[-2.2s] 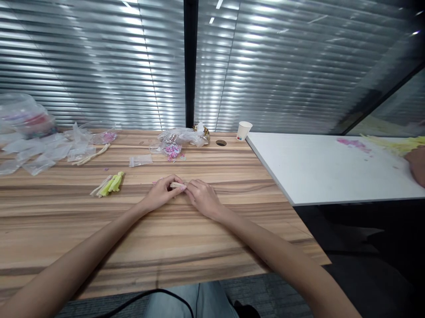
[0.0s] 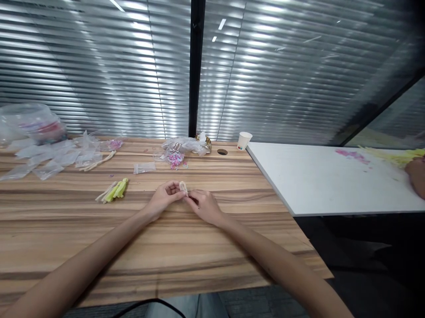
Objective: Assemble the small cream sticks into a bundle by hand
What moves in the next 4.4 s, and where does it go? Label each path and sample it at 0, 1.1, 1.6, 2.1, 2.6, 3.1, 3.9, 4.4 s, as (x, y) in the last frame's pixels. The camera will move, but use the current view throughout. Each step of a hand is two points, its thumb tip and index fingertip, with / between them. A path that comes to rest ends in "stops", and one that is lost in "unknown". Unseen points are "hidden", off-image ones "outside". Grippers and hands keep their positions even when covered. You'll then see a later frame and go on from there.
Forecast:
bundle of cream sticks: (184, 189) (185, 192) (184, 194) (184, 194) (186, 198) (194, 191) (183, 196) (186, 196)
left hand: (188, 193)/(185, 189) (188, 197)/(189, 195) (184, 191)/(185, 190) (182, 187)/(184, 185) (187, 193)/(186, 197) (181, 188)/(182, 193) (183, 189)/(181, 198) (182, 195)/(181, 199)
right hand: (185, 199)/(185, 202) (186, 199)/(188, 209) (185, 201)/(188, 209) (185, 200)/(187, 208) (183, 200)/(189, 208) (191, 188)/(195, 200) (190, 201)/(188, 199) (190, 203)/(190, 204)

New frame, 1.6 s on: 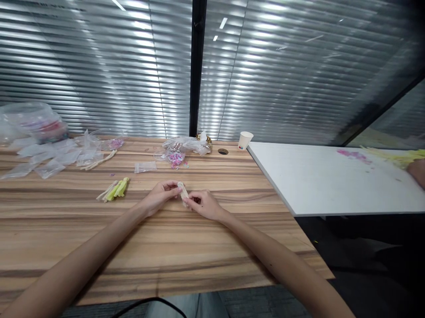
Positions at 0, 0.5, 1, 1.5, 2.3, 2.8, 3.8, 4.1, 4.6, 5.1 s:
bundle of cream sticks: (184, 193) (184, 193) (186, 197) (194, 190) (183, 196) (186, 195) (192, 193) (188, 194) (183, 195) (190, 193)
left hand: (184, 190)/(185, 189) (183, 186)/(184, 185) (187, 193)/(186, 196) (181, 187)/(182, 193) (184, 188)/(181, 197) (182, 194)/(181, 199) (186, 195)/(189, 187) (186, 196)/(190, 180) (186, 201)/(192, 185) (183, 195)/(186, 188)
right hand: (185, 200)/(188, 208) (185, 199)/(187, 208) (184, 200)/(189, 207) (191, 188)/(195, 199) (190, 200)/(188, 199) (191, 202)/(190, 204) (191, 192)/(194, 202) (192, 197)/(192, 201) (190, 200)/(189, 202) (187, 194)/(191, 205)

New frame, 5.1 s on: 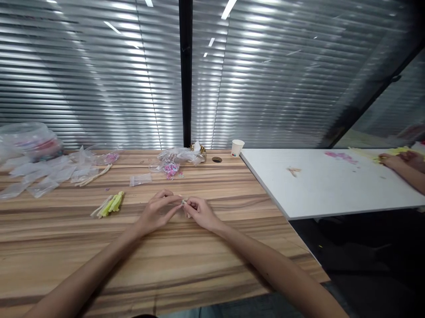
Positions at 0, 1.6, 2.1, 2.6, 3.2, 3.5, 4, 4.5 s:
bundle of cream sticks: (185, 203) (167, 200) (169, 204) (175, 205) (139, 206) (121, 206) stops
bundle of cream sticks: (294, 171) hidden hidden hidden (211, 195) (175, 210) (175, 205) (176, 200)
left hand: (179, 206)/(182, 199) (168, 189)/(173, 197) (171, 191)/(173, 201) (181, 199)/(179, 207) (132, 196)/(136, 196) (170, 205)/(179, 191) (176, 213)/(186, 207) (180, 204)/(182, 195)

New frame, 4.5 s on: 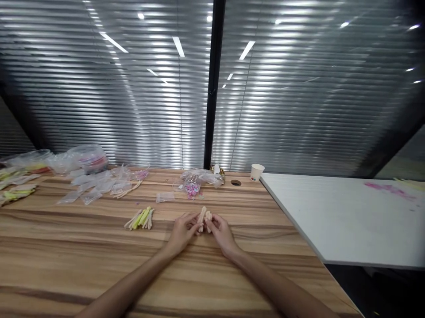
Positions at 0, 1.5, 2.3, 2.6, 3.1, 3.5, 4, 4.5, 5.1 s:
left hand: (203, 224)/(204, 216) (133, 191)/(126, 187) (209, 228)/(213, 225) (205, 222)/(206, 224) (199, 217)/(200, 217) (206, 223)/(209, 221) (204, 221)/(208, 224) (207, 224)/(211, 228) (205, 224)/(206, 228)
right hand: (206, 219)/(204, 220) (202, 222)/(201, 229) (208, 216)/(207, 224) (206, 219)/(201, 224) (211, 221)/(208, 221) (209, 220)/(210, 221) (206, 223)/(208, 224) (207, 221)/(208, 222) (205, 224)/(200, 220)

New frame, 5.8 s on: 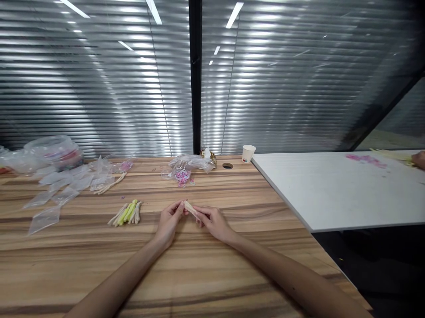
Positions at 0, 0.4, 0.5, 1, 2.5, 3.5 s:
bundle of cream sticks: (192, 210) (192, 213) (191, 214) (194, 218) (196, 218) (197, 217)
left hand: (185, 203)/(187, 200) (187, 205)/(187, 206) (187, 205)/(187, 207) (190, 207)/(189, 211) (193, 209)/(191, 212) (195, 211)/(193, 205)
right hand: (196, 213)/(188, 207) (195, 215)/(188, 208) (194, 215)/(187, 209) (192, 217)/(185, 218) (193, 215)/(196, 226) (193, 214)/(195, 222)

